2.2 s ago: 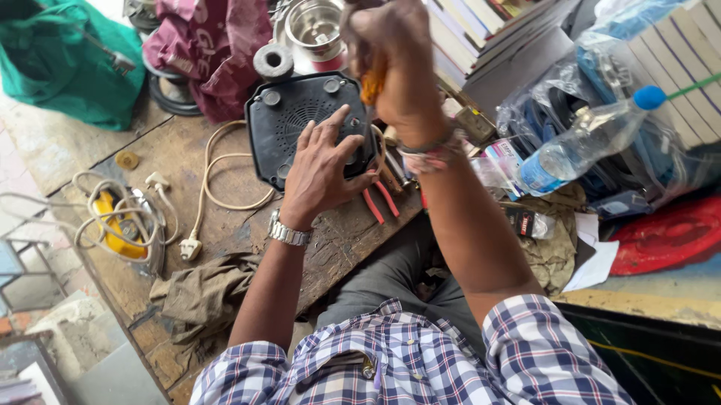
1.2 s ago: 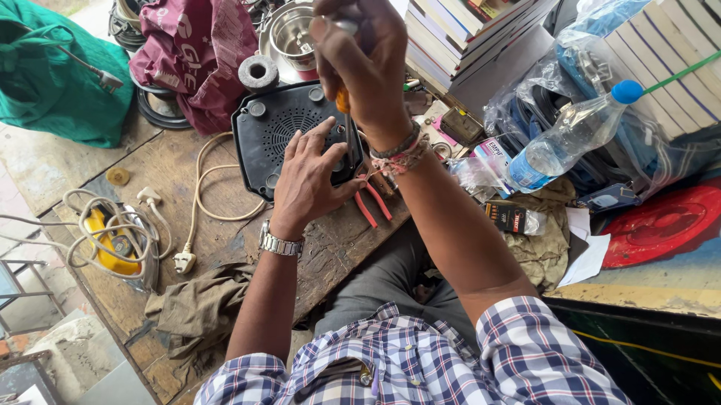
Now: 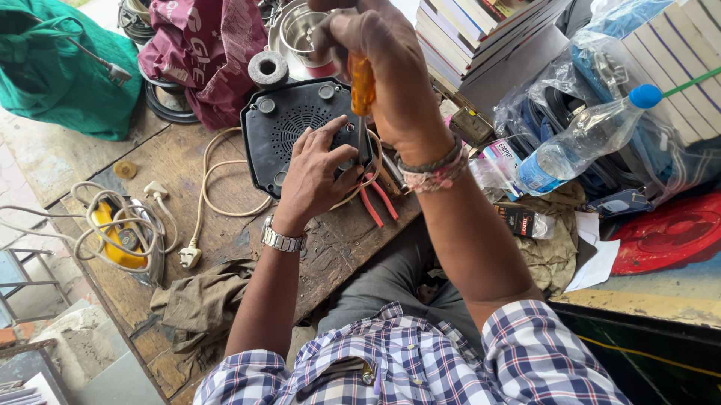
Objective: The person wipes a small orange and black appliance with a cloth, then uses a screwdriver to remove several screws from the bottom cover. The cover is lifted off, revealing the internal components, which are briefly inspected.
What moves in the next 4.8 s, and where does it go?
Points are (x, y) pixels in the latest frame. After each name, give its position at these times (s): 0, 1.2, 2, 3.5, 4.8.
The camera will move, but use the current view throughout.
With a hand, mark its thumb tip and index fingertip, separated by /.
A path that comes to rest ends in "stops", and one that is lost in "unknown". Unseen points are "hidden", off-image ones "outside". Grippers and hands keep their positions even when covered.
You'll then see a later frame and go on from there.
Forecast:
orange-handled screwdriver: (362, 92) (361, 104) (446, 116) (435, 82) (454, 105)
black vented bottom cover: (303, 133) (303, 133) (303, 133) (311, 142) (309, 147)
left hand: (358, 173)/(353, 161) (358, 179)/(355, 159) (281, 217)/(263, 154) (341, 104)/(348, 84) (343, 116)/(347, 88)
right hand: (342, 21)/(331, 43) (354, 35)/(348, 51) (430, 121)/(502, 44) (420, 79)/(485, 32) (435, 108)/(520, 61)

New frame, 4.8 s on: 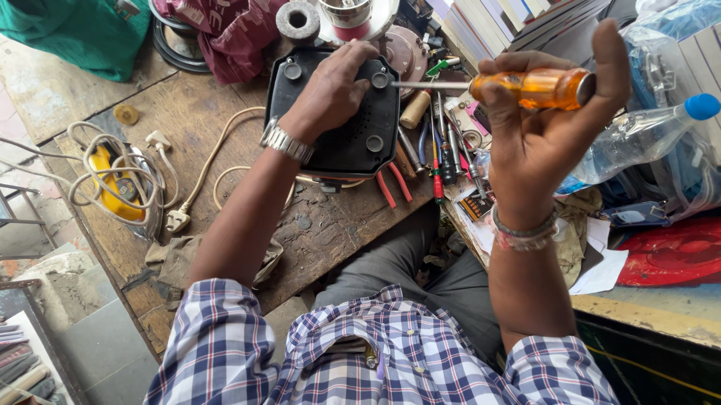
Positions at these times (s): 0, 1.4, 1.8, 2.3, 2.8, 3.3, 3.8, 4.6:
orange-handled screwdriver: (507, 88) (406, 85) (396, 113) (418, 78) (436, 24) (423, 26) (416, 43) (402, 114)
left hand: (369, 86)/(378, 56) (377, 187)/(379, 152) (381, 182)/(379, 129) stops
right hand: (484, 88)/(594, 46) (365, 109)/(414, 27) (414, 36)/(398, 63) (425, 39)/(407, 87) (430, 23)/(409, 71) (426, 39)/(419, 88) (402, 52)/(411, 100) (405, 54)/(378, 76)

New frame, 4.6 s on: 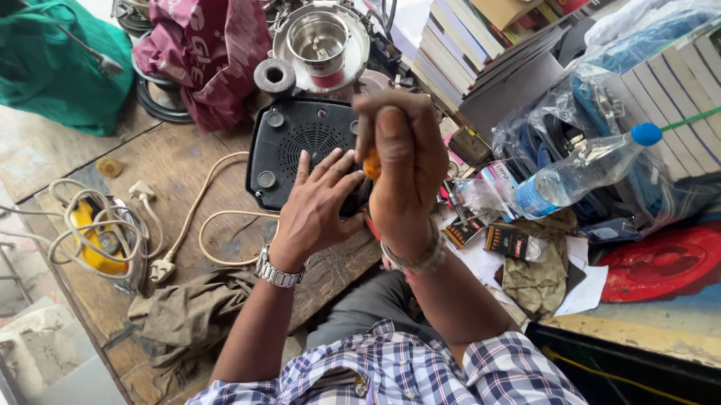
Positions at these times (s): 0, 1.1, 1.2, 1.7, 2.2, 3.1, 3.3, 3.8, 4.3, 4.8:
orange-handled screwdriver: (372, 165) hidden hidden hidden (378, 164) (356, 157) (359, 170) (360, 165) (361, 159) (362, 153)
left hand: (359, 221)/(359, 171) (363, 203)/(365, 175) (364, 202)/(363, 181) (362, 212)/(363, 174) (358, 204)/(363, 181) (366, 201)/(370, 176) (364, 202)/(366, 180) (364, 205)/(361, 188) (359, 206)/(361, 185) (366, 200)/(371, 173)
right hand: (369, 114)/(348, 131) (354, 102)/(329, 108) (337, 95)/(324, 117) (358, 125)/(339, 139) (370, 123)/(345, 132) (336, 123)/(313, 141) (329, 112)/(310, 127) (327, 114)/(296, 128) (340, 112)/(326, 116) (361, 112)/(342, 109)

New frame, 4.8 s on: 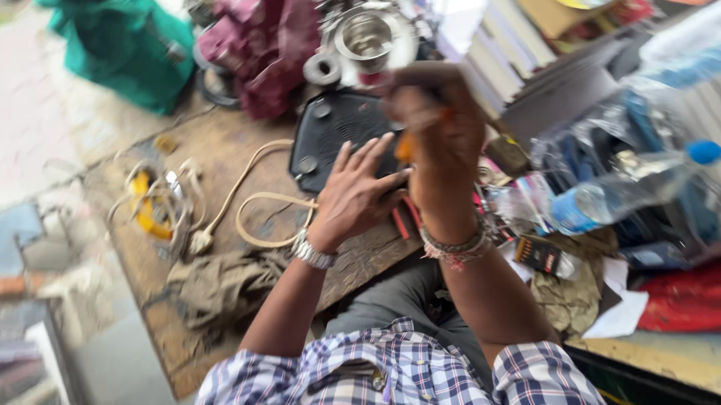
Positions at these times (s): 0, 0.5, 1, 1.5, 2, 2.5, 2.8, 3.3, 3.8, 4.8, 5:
orange-handled screwdriver: (409, 144) (392, 144) (378, 141) (374, 151) (380, 152) (394, 149) (396, 148) (410, 153) (618, 176) (422, 215) (421, 212)
left hand: (402, 197)/(409, 172) (393, 201)/(390, 185) (393, 198)/(387, 185) (395, 198)/(388, 187) (393, 198)/(389, 186) (394, 199)/(391, 184) (393, 198)/(391, 183) (393, 198)/(390, 182) (393, 205)/(390, 194) (390, 217)/(383, 200) (375, 216)/(367, 208)
right hand: (414, 103)/(394, 101) (414, 92)/(389, 101) (405, 60)/(396, 66) (402, 71)/(386, 71) (398, 70)/(390, 77) (392, 70)/(396, 78) (407, 122)/(432, 97) (420, 135)/(397, 109) (578, 205)/(620, 180) (408, 251)/(416, 225) (403, 253)/(409, 230)

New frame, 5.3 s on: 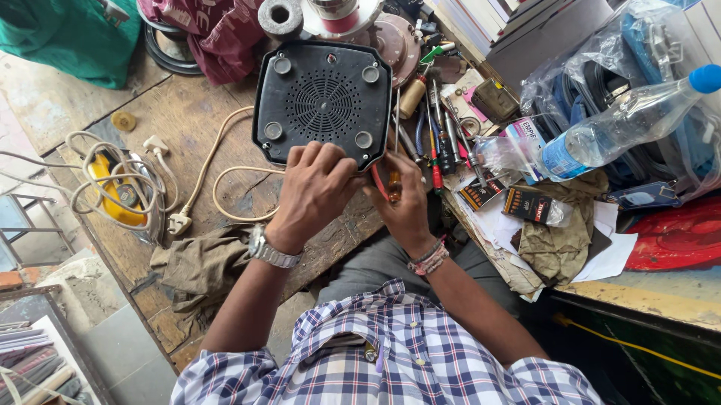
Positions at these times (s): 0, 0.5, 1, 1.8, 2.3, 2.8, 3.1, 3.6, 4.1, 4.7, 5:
black vented bottom cover: (322, 105) (312, 89) (306, 78) (291, 74) (294, 70) (293, 69) (296, 61) (309, 87) (308, 120) (319, 128) (257, 105)
orange appliance body with cord: hidden (358, 151) (333, 135) (333, 135) (325, 132) (324, 130) (324, 128) (338, 149) (376, 163) (351, 153) (339, 148)
left hand: (362, 180)/(348, 172) (344, 160)/(323, 147) (333, 144)/(302, 121) (269, 111)/(261, 76) (262, 105)/(263, 84) (256, 102)/(257, 82) (249, 96)/(255, 74) (278, 127)/(282, 104) (301, 159)/(313, 144) (303, 170)/(323, 156) (253, 150)/(259, 139)
right hand: (367, 189)/(389, 155) (350, 180)/(383, 134) (362, 186)/(372, 148) (363, 188)/(379, 153) (354, 177)/(369, 155) (345, 195)/(349, 169) (351, 184)/(353, 182) (352, 204)/(355, 195) (352, 202)/(351, 191) (352, 202)/(349, 185) (353, 203)/(355, 194)

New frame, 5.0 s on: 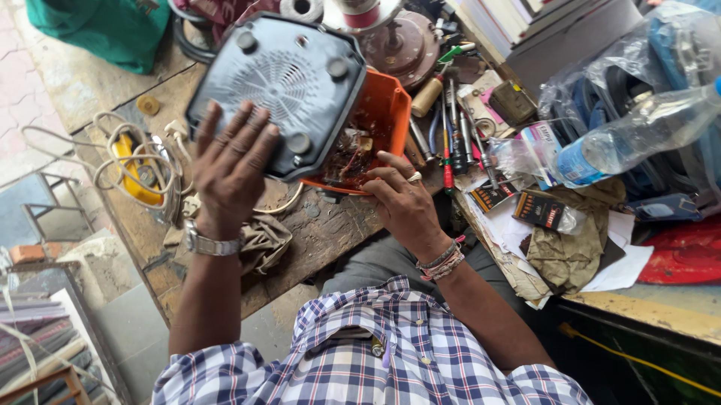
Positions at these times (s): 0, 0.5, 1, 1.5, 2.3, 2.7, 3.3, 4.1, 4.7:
black vented bottom cover: (277, 93) (195, 111) (251, 112) (253, 122) stops
orange appliance body with cord: (355, 135) (322, 128) (321, 127) (308, 131) (311, 129) (311, 129) (314, 127) (336, 123) (340, 123)
left hand: (270, 138)/(277, 128) (202, 142)/(210, 124) (261, 142)/(266, 125) (217, 177)/(211, 173) (231, 168)/(222, 165) (222, 154)/(216, 154) (260, 88)/(252, 89) (278, 82)/(268, 81) (278, 83)/(265, 85)
right hand: (365, 197)/(368, 188) (366, 197)/(369, 188) (369, 198)/(372, 190) (368, 194)/(372, 189) (371, 195)/(373, 189) (373, 195)/(373, 190) (375, 198)/(376, 190) (379, 205)/(375, 197) (376, 204)/(373, 195)

